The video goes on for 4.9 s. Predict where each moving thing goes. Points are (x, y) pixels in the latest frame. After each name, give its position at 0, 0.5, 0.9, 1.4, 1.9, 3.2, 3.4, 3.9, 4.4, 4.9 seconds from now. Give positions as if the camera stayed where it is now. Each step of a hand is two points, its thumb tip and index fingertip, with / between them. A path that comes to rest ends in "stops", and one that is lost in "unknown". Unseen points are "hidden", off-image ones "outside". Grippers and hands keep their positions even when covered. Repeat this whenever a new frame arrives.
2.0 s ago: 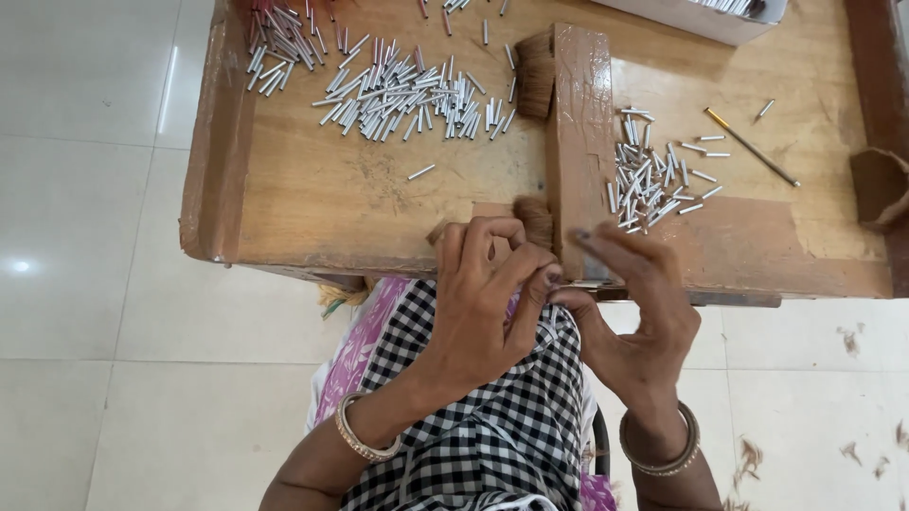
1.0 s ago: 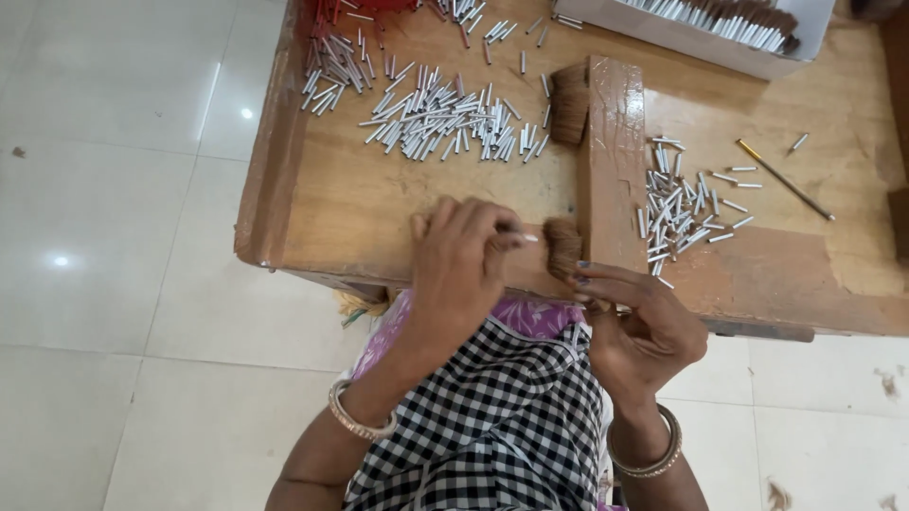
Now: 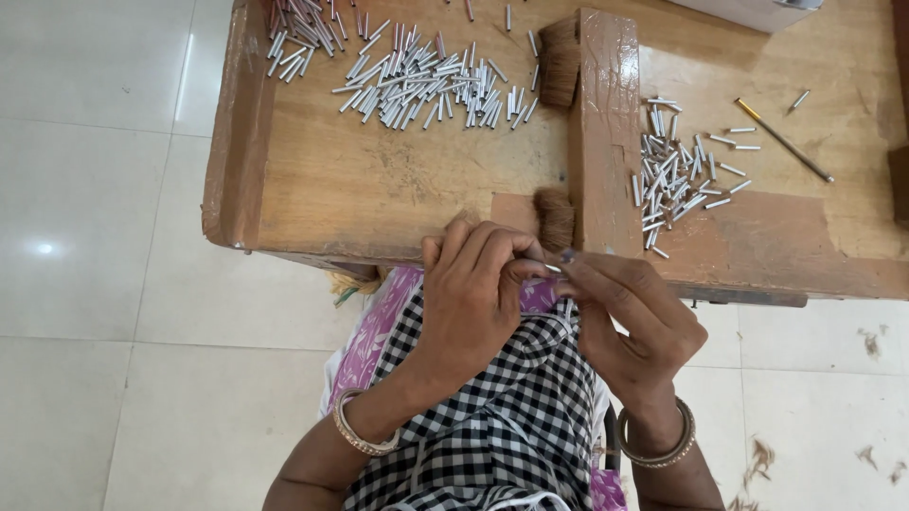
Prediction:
small silver metal tube: (551, 268) (540, 267) (550, 282) (607, 242) hidden (618, 201) stops
small tuft of brown bristles: hidden hidden hidden hidden hidden (567, 275) (584, 272) (484, 240) (473, 230) (463, 220)
left hand: (527, 260)/(528, 251) (516, 258)/(515, 257) (524, 274)/(525, 275) (543, 272)/(537, 222) (554, 250)/(554, 217) (560, 285)/(555, 271) (516, 209)/(510, 196) (418, 197)/(424, 166) (438, 271)/(418, 209) (472, 288)/(442, 226)
right hand: (570, 274)/(574, 253) (565, 273)/(568, 238) (575, 282)/(566, 272) (628, 256)/(632, 247) (567, 242)/(573, 230) (580, 272)/(576, 264) (606, 265)/(593, 262) (508, 232)/(484, 223) (498, 235)/(440, 197) (505, 229)/(479, 217)

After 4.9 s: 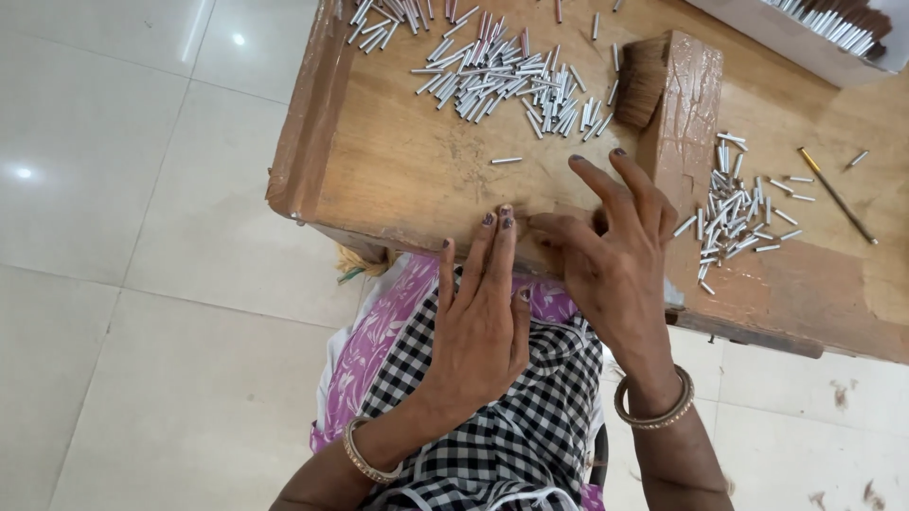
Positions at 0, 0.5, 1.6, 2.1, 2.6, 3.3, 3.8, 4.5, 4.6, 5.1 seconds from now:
small silver metal tube: (506, 160) (506, 160) (506, 160) (506, 160) (506, 160) (598, 274) (600, 297) (587, 288) (585, 286) (569, 278)
small tuft of brown bristles: (523, 224) (515, 227) (517, 228) (559, 275) (573, 290) (599, 278) (601, 297) hidden hidden hidden
left hand: (519, 294)/(504, 226) (524, 289)/(489, 219) (501, 250)/(494, 189) (553, 281)/(546, 275) (568, 296)/(563, 287) (566, 260)/(566, 251) (564, 280)/(566, 276) (557, 271)/(558, 265) (550, 268)/(552, 264) (537, 276)/(549, 264)
right hand: (563, 240)/(542, 224) (555, 239)/(533, 217) (557, 229)/(543, 218) (580, 275)/(577, 268) (607, 277)/(602, 282) (611, 278)/(620, 277) (626, 284)/(621, 287) (601, 286)/(598, 272) (589, 283)/(591, 260) (595, 322)/(605, 315)

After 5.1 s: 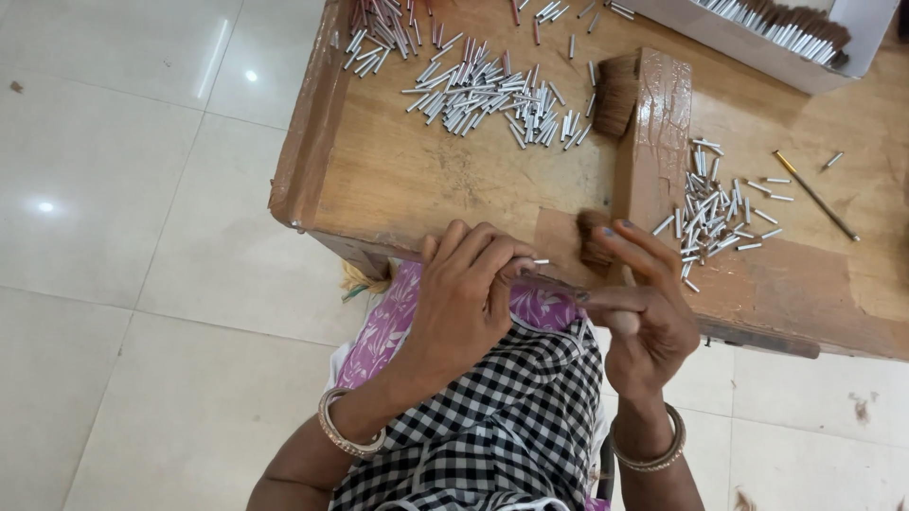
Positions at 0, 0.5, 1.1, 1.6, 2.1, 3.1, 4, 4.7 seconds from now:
small silver metal tube: (538, 261) (539, 266) (525, 274) (527, 279) (518, 278) (483, 251) (551, 300) hidden
left hand: (517, 268)/(527, 255) (526, 267)/(525, 255) (539, 285)/(537, 274) (543, 293)/(537, 280) (534, 293)/(531, 281) (462, 256)/(492, 229) (527, 295)/(516, 300) (576, 261)/(587, 213)
right hand: (569, 304)/(578, 297) (564, 291)/(580, 281) (587, 273)/(581, 259) (588, 270)/(566, 269) (597, 289)/(574, 271) (519, 261)/(526, 219) (579, 299)/(574, 295) (594, 247)/(603, 239)

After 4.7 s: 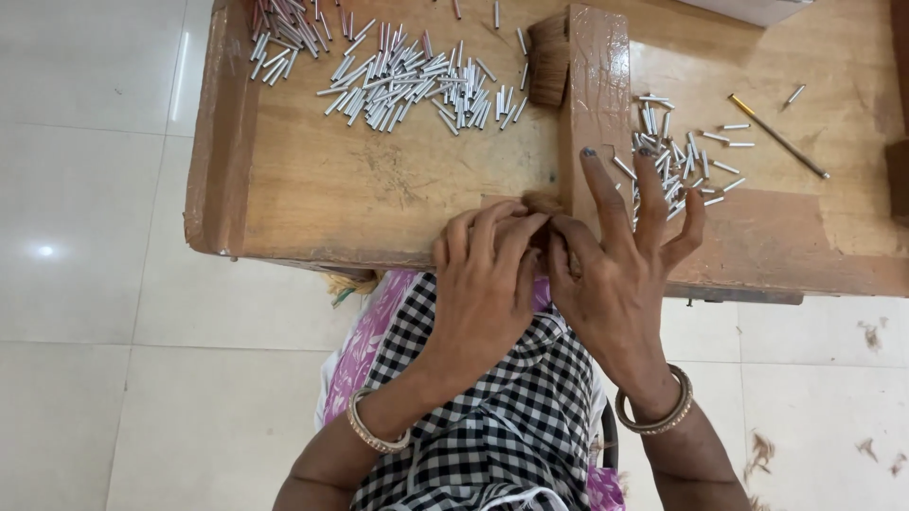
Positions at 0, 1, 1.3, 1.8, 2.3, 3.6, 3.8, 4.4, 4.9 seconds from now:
small silver metal tube: hidden hidden hidden hidden (457, 160) (514, 275) (512, 276) (506, 280) (522, 302)
small tuft of brown bristles: hidden (562, 275) (538, 271) (555, 267) (553, 274) hidden hidden hidden hidden
left hand: (532, 260)/(534, 210) (548, 277)/(549, 267) (533, 285)/(530, 272) (428, 148)/(436, 131) (429, 163)/(438, 153) (494, 270)/(494, 258) (499, 270)/(495, 259) (479, 281)/(489, 276) (493, 300)/(509, 298)
right hand: (551, 241)/(559, 232) (593, 263)/(583, 262) (570, 267)/(558, 262) (589, 262)/(573, 261) (566, 270)/(562, 274) (548, 280)/(531, 262) (540, 283)/(523, 262) (532, 276)/(535, 271) (550, 299)/(541, 300)

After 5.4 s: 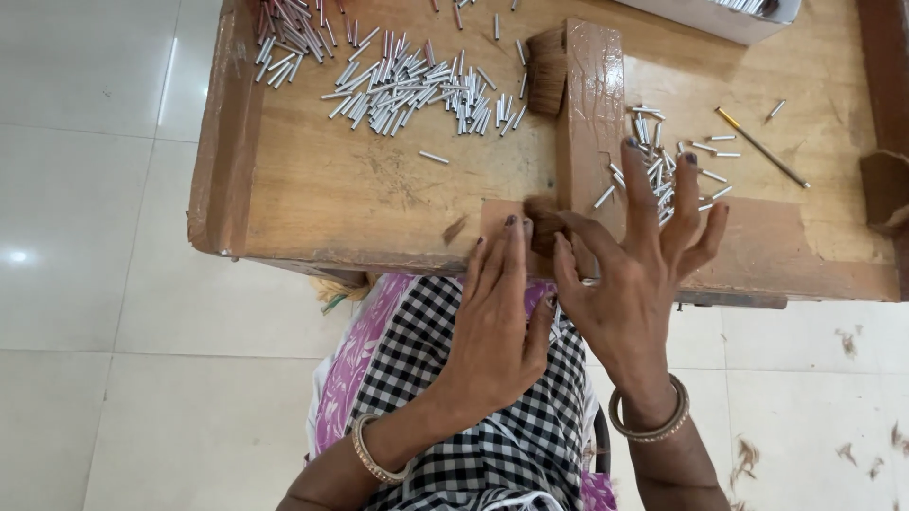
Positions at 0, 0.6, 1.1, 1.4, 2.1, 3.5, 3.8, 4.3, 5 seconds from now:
small silver metal tube: (433, 158) (433, 158) (433, 158) (433, 158) (540, 263) (525, 271) (511, 271) (494, 282) (500, 287)
small tuft of brown bristles: hidden (565, 238) (571, 265) (553, 276) (557, 269) hidden hidden (531, 285) (530, 281)
left hand: (544, 296)/(516, 221) (545, 240)/(545, 221) (561, 273)/(560, 255) (539, 280)/(544, 271) (519, 254)/(521, 245) (500, 266)/(501, 262) (486, 269)/(488, 263) (513, 291)/(511, 281) (516, 298)/(512, 286)
right hand: (557, 242)/(558, 227) (580, 244)/(584, 239) (566, 280)/(584, 250) (595, 265)/(580, 264) (577, 267)/(575, 266) (565, 279)/(548, 250) (551, 322)/(547, 296) (564, 274)/(571, 251) (566, 277)/(542, 277)

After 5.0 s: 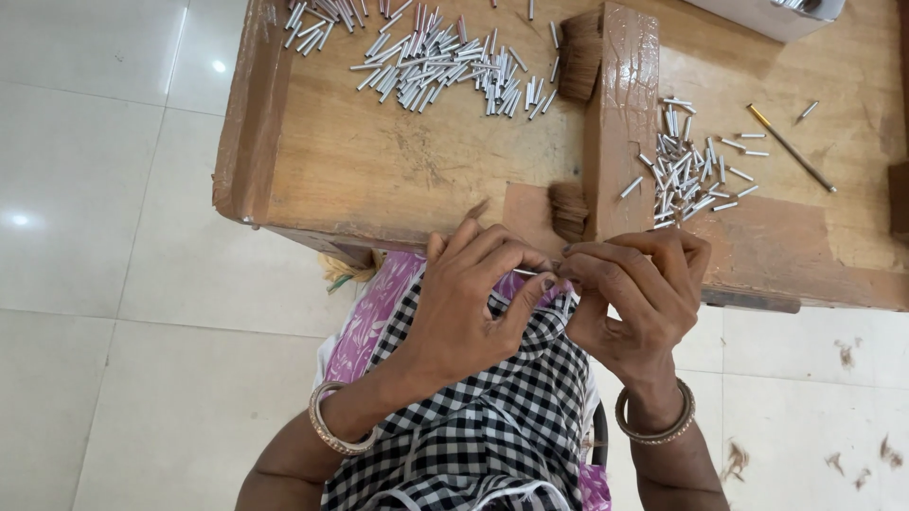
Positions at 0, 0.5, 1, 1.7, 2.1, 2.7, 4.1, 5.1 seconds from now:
small silver metal tube: (527, 273) (509, 267) (419, 235) (467, 257) (502, 272) (552, 282) hidden hidden
left hand: (541, 284)/(537, 272) (530, 280)/(524, 266) (455, 241)/(450, 234) (462, 255)/(452, 250) (487, 266)/(475, 273) (516, 276)/(505, 287) outside/(638, 406) (542, 206)/(553, 150)
right hand: (592, 266)/(571, 264) (578, 271)/(566, 247) (582, 243)/(562, 238) (511, 250)/(495, 239) (530, 265)/(526, 259) (564, 287)/(567, 269) (560, 236)/(575, 147) (570, 241)/(584, 210)

